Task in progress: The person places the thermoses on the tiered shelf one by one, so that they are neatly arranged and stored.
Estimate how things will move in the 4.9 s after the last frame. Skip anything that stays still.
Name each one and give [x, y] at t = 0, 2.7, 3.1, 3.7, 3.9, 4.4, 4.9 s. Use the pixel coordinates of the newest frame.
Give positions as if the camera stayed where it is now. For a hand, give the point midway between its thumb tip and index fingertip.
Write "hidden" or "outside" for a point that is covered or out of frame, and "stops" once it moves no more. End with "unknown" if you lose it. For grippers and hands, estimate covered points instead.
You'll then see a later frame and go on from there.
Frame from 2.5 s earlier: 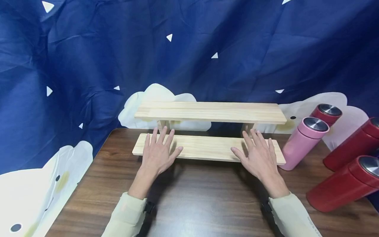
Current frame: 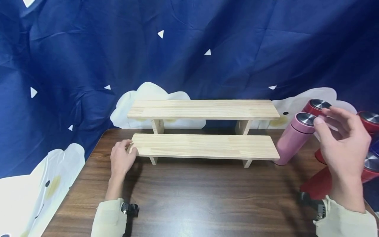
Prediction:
red thermos: [324, 182] [324, 182] [324, 182] [324, 182] [338, 174] [337, 173] [335, 165]

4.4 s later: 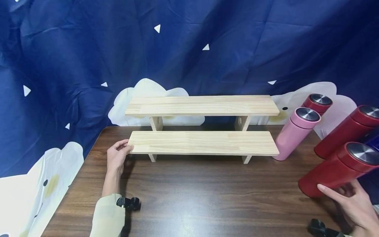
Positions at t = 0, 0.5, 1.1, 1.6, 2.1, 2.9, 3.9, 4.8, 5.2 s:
red thermos: [338, 170] [336, 162] [330, 150] hidden hidden [297, 126] [271, 113] [246, 98] [236, 96]
right hand: [330, 173] [326, 168] [318, 161] unknown

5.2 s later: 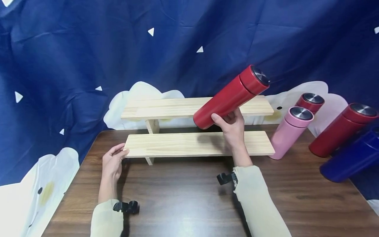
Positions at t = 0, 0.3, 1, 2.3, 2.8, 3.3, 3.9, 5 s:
red thermos: [231, 97] [223, 94] [202, 81] [179, 76] [171, 77] stops
right hand: [222, 108] [216, 104] [198, 94] [182, 87] [180, 89] [181, 91] [190, 93] [220, 91]

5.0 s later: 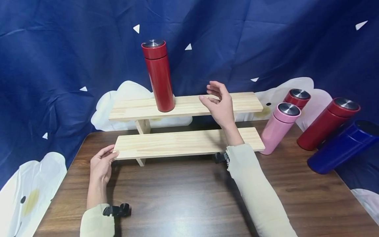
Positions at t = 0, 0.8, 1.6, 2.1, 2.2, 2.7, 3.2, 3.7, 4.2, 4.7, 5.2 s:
right hand: [209, 89] [247, 86] [283, 85] [300, 90] [302, 92] [298, 110] [291, 124] [284, 133] [277, 138] stops

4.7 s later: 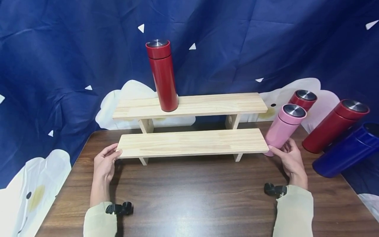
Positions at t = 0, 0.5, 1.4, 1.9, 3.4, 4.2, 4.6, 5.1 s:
pink thermos: [284, 129] [284, 130] [295, 121] [301, 116] [275, 101] [257, 84] [247, 78] [233, 72]
right hand: [280, 138] [280, 138] [285, 134] [289, 129] [261, 113] [244, 100] [236, 94] [226, 88]

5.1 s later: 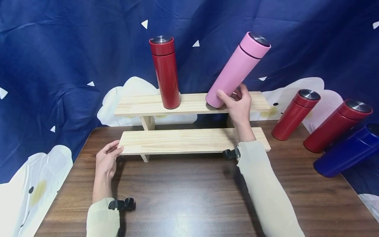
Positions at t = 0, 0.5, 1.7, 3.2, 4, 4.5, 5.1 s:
pink thermos: [237, 70] [226, 68] [209, 69] stops
right hand: [229, 86] [221, 84] [211, 83] [217, 86] [245, 87] [262, 90] [273, 96]

